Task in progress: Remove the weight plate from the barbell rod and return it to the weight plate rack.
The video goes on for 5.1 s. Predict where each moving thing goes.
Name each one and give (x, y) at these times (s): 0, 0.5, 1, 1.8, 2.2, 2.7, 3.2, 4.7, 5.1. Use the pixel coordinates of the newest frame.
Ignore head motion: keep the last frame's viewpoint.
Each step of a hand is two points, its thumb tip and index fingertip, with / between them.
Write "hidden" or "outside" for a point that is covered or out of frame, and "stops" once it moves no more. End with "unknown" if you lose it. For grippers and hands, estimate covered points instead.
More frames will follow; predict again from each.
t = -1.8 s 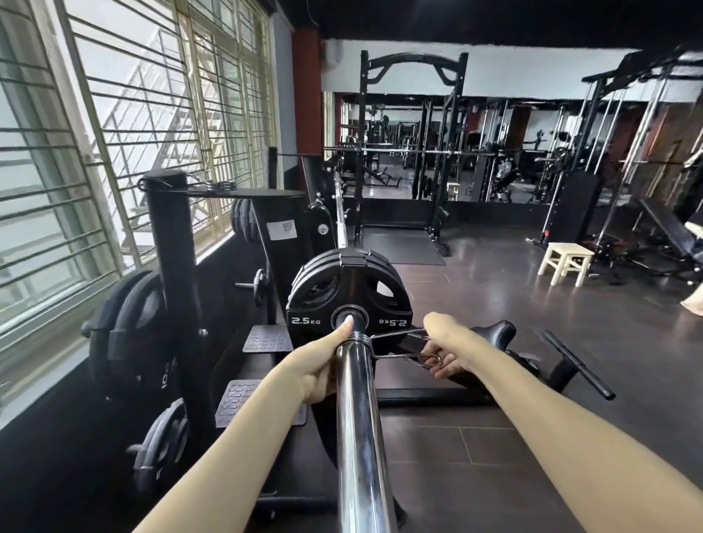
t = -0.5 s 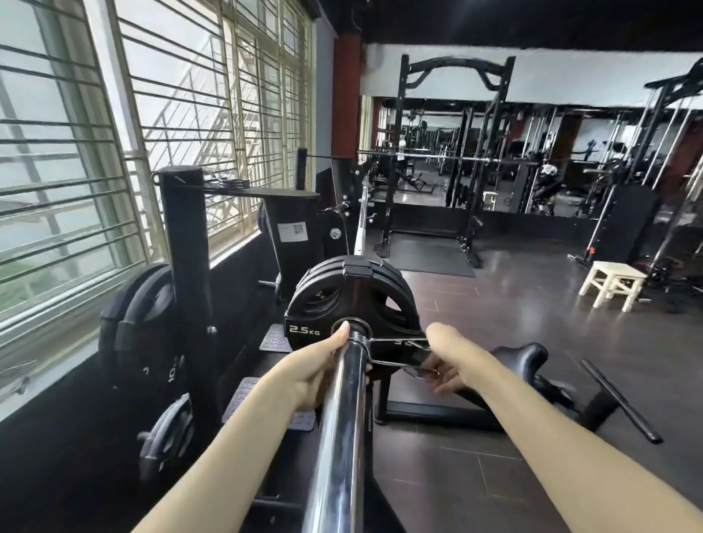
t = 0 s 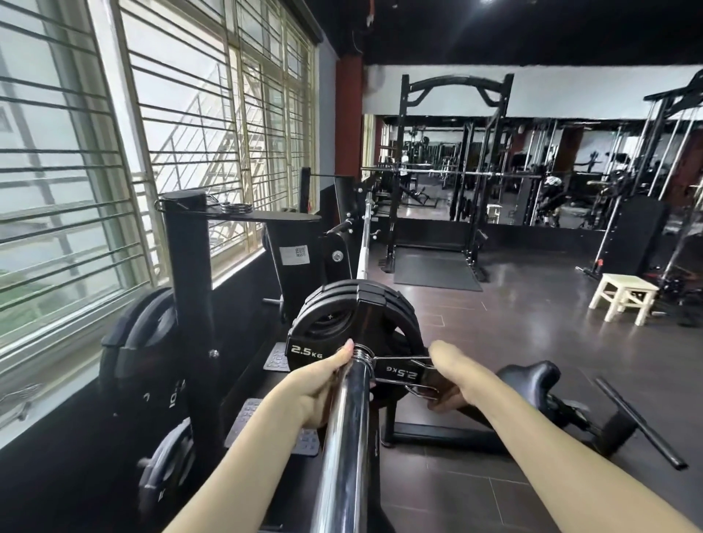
metal spring collar clip: (228, 209) (228, 209) (228, 209) (228, 209) (228, 209) (228, 209) (238, 210) (692, 260) outside
left hand: (364, 344)/(367, 375) (360, 351)/(368, 384) (354, 340)/(340, 386) (349, 303)/(333, 278) (350, 301)/(333, 276) (288, 234)/(276, 243) (259, 205)/(238, 210) (680, 237)/(679, 255) outside
right hand: (433, 357)/(420, 380) (421, 348)/(417, 388) (426, 343)/(424, 355) (389, 314)/(398, 296) (390, 312)/(404, 291) (413, 278)/(404, 285) (393, 250)/(387, 260) outside outside

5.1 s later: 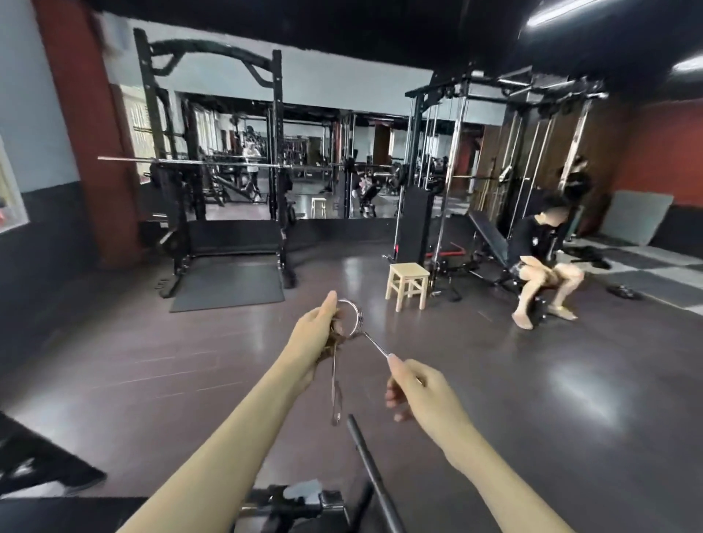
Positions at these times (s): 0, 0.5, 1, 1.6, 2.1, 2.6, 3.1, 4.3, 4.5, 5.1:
metal spring collar clip: (348, 327) (408, 255) (371, 229) (288, 200) (208, 193) (111, 193) outside outside outside outside
left hand: (335, 294)/(348, 317) (397, 245)/(403, 245) (364, 224)/(366, 221) (285, 195)/(284, 193) (202, 186)/(206, 190) (109, 186)/(111, 190) (22, 175)/(25, 180) outside outside outside
right hand: (389, 360)/(392, 392) (429, 274)/(426, 276) (389, 242)/(386, 241) (302, 205)/(299, 207) (223, 195)/(226, 197) (129, 191)/(135, 195) (20, 177)/(24, 184) outside outside outside

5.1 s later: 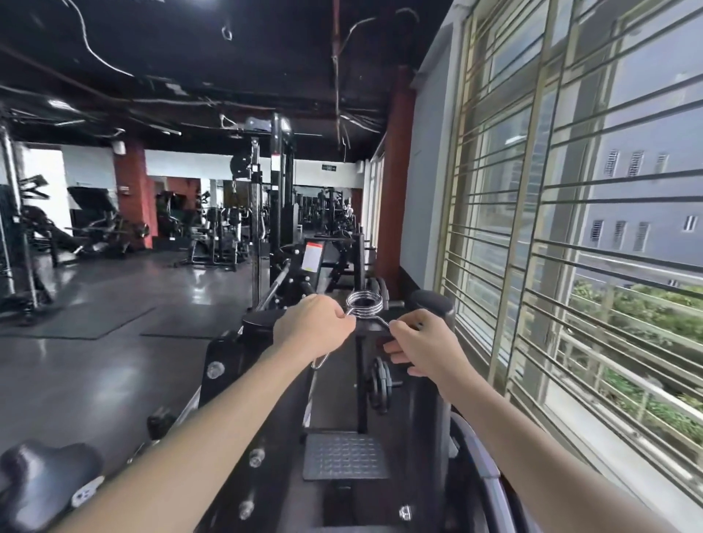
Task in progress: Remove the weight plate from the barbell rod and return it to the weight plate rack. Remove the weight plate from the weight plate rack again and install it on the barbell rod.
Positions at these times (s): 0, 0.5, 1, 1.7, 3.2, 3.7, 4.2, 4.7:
black 2.5 kg weight plate: hidden (558, 502) (558, 502) outside outside hidden hidden hidden
left hand: (347, 314)/(332, 337) (366, 272)/(356, 286) (589, 368)/(554, 382) (523, 449)/(499, 442) outside unknown
right hand: (395, 322)/(391, 323) (467, 302)/(458, 332) (559, 426)/(551, 438) (526, 477)/outside outside unknown

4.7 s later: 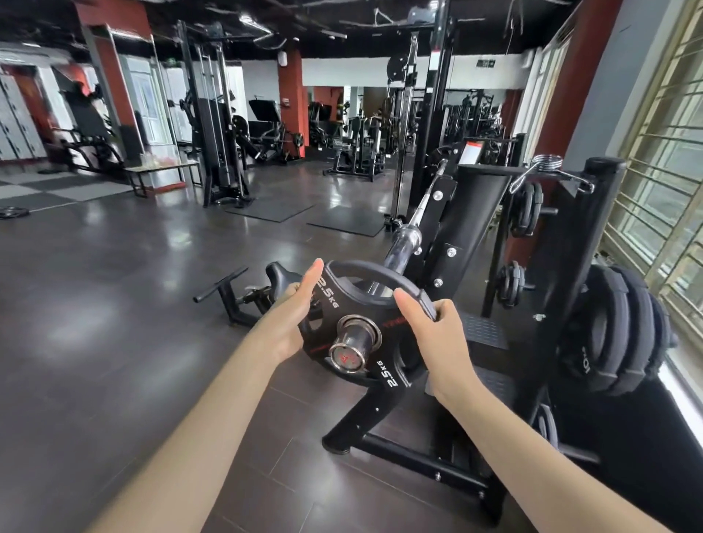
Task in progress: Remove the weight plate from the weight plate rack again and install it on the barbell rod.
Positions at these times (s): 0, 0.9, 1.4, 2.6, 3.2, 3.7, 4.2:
black 2.5 kg weight plate: (360, 327) (393, 266) (401, 250) (407, 238) stops
black 2.5 kg weight plate: (660, 335) (660, 335) (660, 335) (660, 335) (637, 346) (648, 340) outside
left hand: (331, 254)/(331, 281) (366, 207)/(350, 237) (378, 201)/(370, 230) (582, 265)/(575, 277) (673, 297)/(639, 297) (666, 304)/(647, 301) outside
right hand: (397, 290)/(418, 314) (422, 229)/(430, 249) (426, 221)/(436, 238) (668, 335)/(658, 330) (662, 332)/(628, 356) (664, 330)/(636, 368) outside/(698, 344)

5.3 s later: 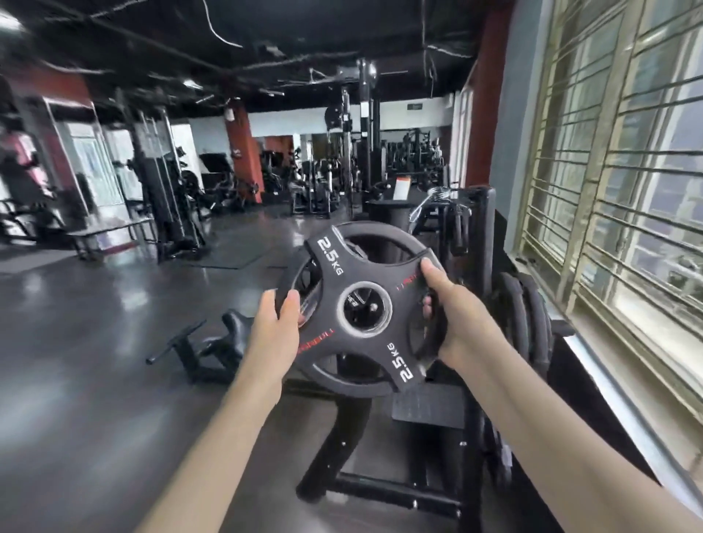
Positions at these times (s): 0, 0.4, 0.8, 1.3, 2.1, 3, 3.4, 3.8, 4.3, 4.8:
black 2.5 kg weight plate: (364, 309) (267, 372) (257, 389) (278, 355) (311, 307) (328, 279) (328, 279) (326, 277) (330, 272) (330, 272)
left hand: (293, 288)/(297, 290) (169, 316)/(212, 351) (175, 336)/(234, 373) (221, 297)/(251, 334) (271, 265)/(288, 290) (287, 247)/(295, 269) (283, 249)/(289, 264) (300, 244)/(303, 249) (320, 225)/(323, 224) (525, 277)/(520, 287)
right hand: (418, 257)/(419, 279) (315, 316)/(320, 336) (291, 338)/(314, 355) (308, 323)/(323, 339) (335, 286)/(336, 285) (351, 260)/(369, 249) (347, 257)/(360, 244) (345, 254)/(356, 241) (396, 265)/(391, 268) (583, 329)/(569, 330)

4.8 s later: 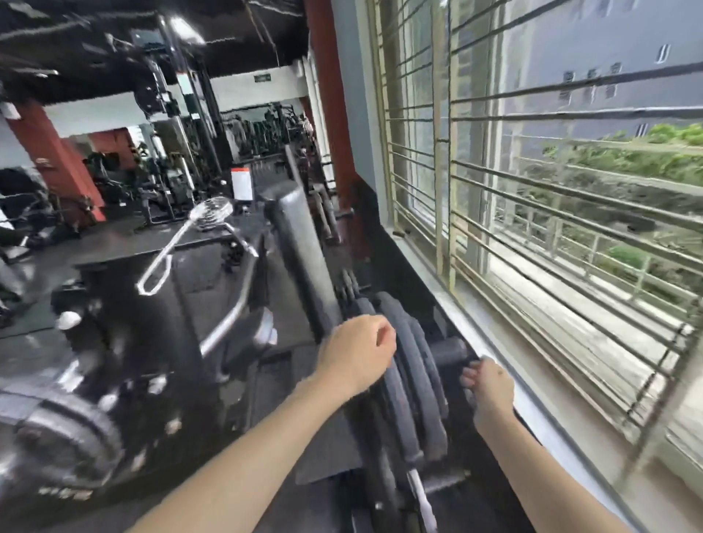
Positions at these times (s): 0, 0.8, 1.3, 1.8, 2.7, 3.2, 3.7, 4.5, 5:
black 2.5 kg weight plate: (431, 368) (437, 367) (474, 346) (515, 314) hidden hidden hidden hidden hidden
left hand: (390, 332)/(387, 347) (427, 321)/(412, 329) (461, 314)/(453, 307) (496, 294)/(479, 259) outside unknown
right hand: (483, 361)/(467, 367) (454, 337)/(433, 383) (461, 330)/(449, 386) (523, 306)/(482, 332) outside unknown

